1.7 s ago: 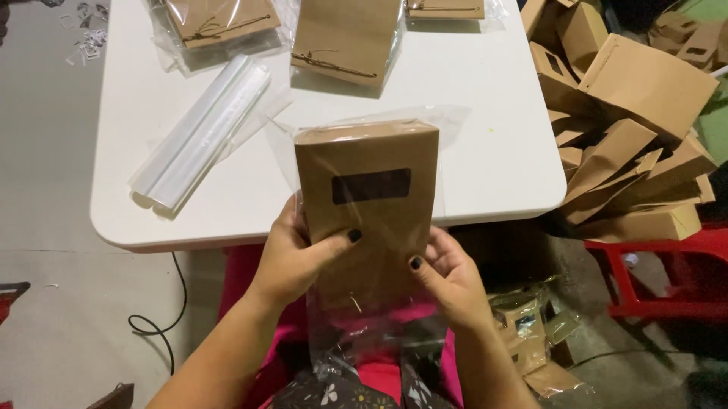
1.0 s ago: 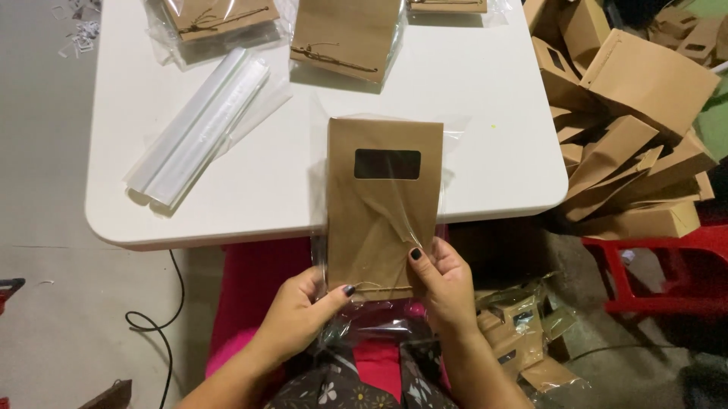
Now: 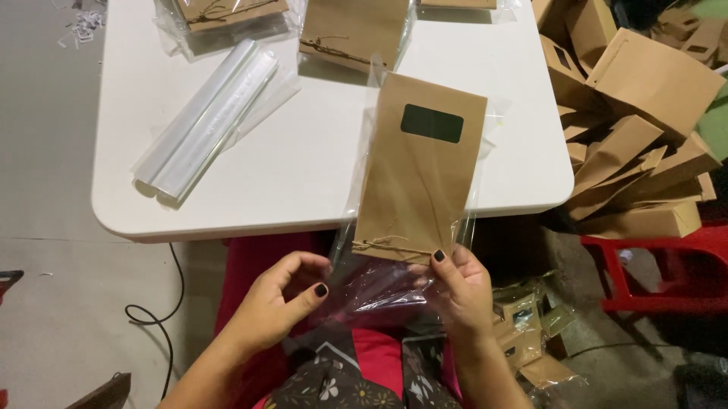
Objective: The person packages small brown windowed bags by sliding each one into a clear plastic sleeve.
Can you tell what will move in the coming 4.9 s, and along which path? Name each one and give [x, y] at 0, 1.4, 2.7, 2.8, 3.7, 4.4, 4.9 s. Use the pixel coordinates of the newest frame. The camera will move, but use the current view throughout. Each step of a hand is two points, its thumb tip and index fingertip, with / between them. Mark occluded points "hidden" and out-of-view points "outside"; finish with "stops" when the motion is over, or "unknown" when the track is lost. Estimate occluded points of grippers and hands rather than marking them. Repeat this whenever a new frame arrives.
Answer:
brown windowed bag in clear sleeve: [419, 173] [369, 286] [384, 229] [382, 229] [370, 246] [373, 243] [376, 244]
left hand: [326, 289]/[328, 271] [332, 269]/[328, 269] [354, 131]/[357, 136] [355, 132]/[358, 136] [363, 152]/[354, 171] [358, 148]/[354, 159] [358, 154]/[357, 162]
right hand: [435, 255]/[430, 252] [397, 259]/[392, 261] [428, 140]/[428, 140] [433, 137]/[429, 139] [323, 60]/[338, 72] [498, 97]/[492, 86] [507, 113]/[500, 107]

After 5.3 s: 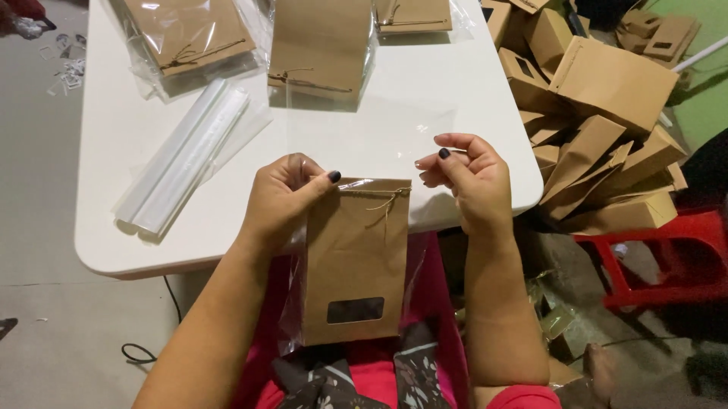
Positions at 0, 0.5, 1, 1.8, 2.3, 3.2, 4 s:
brown windowed bag in clear sleeve: [357, 260] [353, 263] [361, 266] [368, 270] [380, 288] [373, 307] [370, 311]
left hand: [336, 178]/[331, 185] [339, 179]/[331, 185] [304, 148]/[320, 169] [313, 157]/[314, 153] [351, 202]/[355, 206] [345, 227]/[348, 231] [346, 234]/[350, 234]
right hand: [442, 155]/[439, 141] [400, 180]/[400, 166] [403, 181]/[403, 173] [403, 183]/[404, 177] [456, 208]/[441, 200] [426, 232]/[422, 232] [424, 231]/[417, 236]

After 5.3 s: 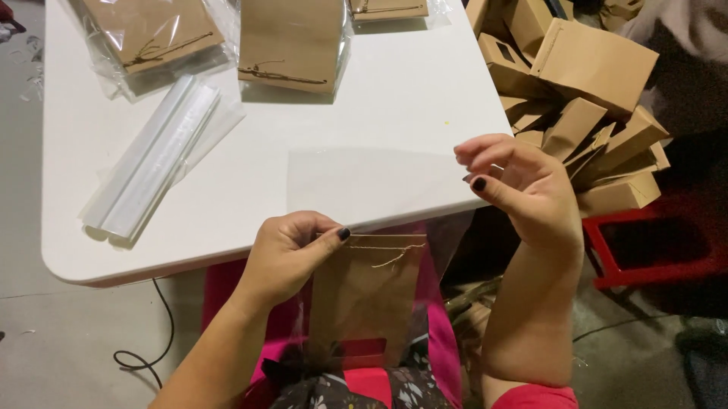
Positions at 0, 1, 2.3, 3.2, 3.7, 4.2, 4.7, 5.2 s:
brown windowed bag in clear sleeve: [363, 303] [387, 246] [346, 310] [344, 251] [334, 264] [353, 309] stops
left hand: [342, 232]/[346, 235] [318, 267]/[317, 234] [311, 222]/[320, 223] [291, 157]/[294, 161] [287, 174]/[293, 178] [306, 219]/[311, 224] [304, 221]/[309, 227] [308, 225]/[312, 234]
right hand: [478, 179]/[476, 160] [465, 183]/[463, 180] [402, 235]/[400, 231] [367, 154]/[366, 154] [391, 165]/[386, 171] [424, 188]/[418, 197] [434, 197]/[435, 168] [432, 194]/[441, 168]

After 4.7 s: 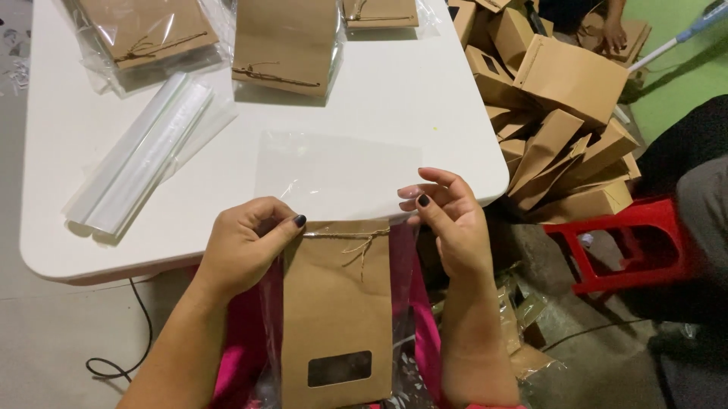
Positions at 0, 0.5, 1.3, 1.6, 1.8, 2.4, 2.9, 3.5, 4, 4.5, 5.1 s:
left hand: [295, 221]/[301, 227] [300, 224]/[304, 234] [299, 223]/[302, 233] [299, 221]/[303, 233] [307, 222]/[307, 234] [287, 207]/[298, 220] [279, 267]/[284, 214] [255, 261]/[301, 221] [258, 266]/[306, 227] [283, 225]/[287, 197] [291, 241]/[303, 248]
right hand: [423, 199]/[424, 172] [421, 196]/[429, 171] [424, 164]/[431, 138] [434, 162]/[443, 137] [421, 208]/[420, 179] [383, 234]/[378, 219] [383, 234]/[374, 224] [423, 235]/[403, 209] [380, 234]/[372, 228] [375, 232]/[370, 231] [386, 244]/[377, 242]

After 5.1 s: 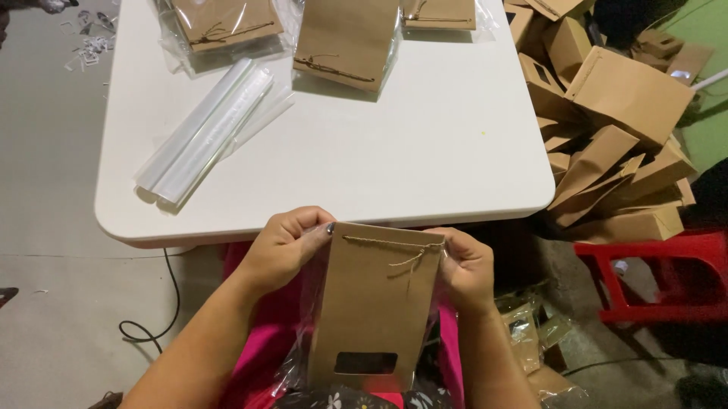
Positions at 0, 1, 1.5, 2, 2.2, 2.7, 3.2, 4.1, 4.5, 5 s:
brown windowed bag in clear sleeve: [377, 310] [433, 304] [438, 305] [519, 88] [517, 51] [430, 14] [428, 18] [431, 26] stops
left hand: [337, 229]/[347, 237] [391, 271]/[389, 264] [400, 272]/[402, 260] [343, 200]/[346, 181] [337, 180]/[334, 164] [342, 192]/[341, 169] [344, 193]/[341, 169] [342, 198]/[341, 171] [323, 184]/[324, 155] [216, 160]/[179, 136]
right hand: [427, 242]/[418, 240] [500, 252]/[493, 232] [443, 260]/[431, 252] [552, 152]/[548, 153] [526, 116]/[515, 115] [426, 60]/[418, 61] [425, 95]/[417, 103] [415, 109]/[419, 94] [401, 157]/[405, 134] [400, 161]/[404, 138]

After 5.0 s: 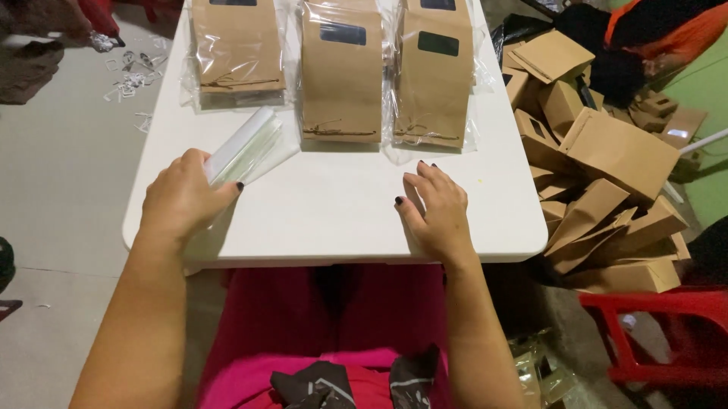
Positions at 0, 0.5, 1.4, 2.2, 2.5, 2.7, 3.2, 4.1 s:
rolled bundle of clear plastic sleeves: [218, 170] [242, 193] [331, 286] [320, 327] [318, 327] [317, 324] [302, 330] [218, 192]
single clear plastic sleeve: hidden hidden [360, 278] [369, 323] [374, 322] [376, 317] [409, 307] [527, 301]
left hand: [235, 188]/[205, 165] [274, 225]/[271, 203] [363, 279]/[351, 257] [354, 326]/[340, 319] [350, 334]/[345, 324] [341, 328]/[346, 308] [309, 331]/[328, 304] [257, 194]/[209, 160]
right hand: [402, 198]/[406, 178] [397, 214]/[398, 197] [370, 277]/[363, 275] [391, 311]/[385, 308] [397, 307]/[391, 309] [415, 305]/[408, 307] [503, 301]/[496, 302] [680, 313]/[666, 327]

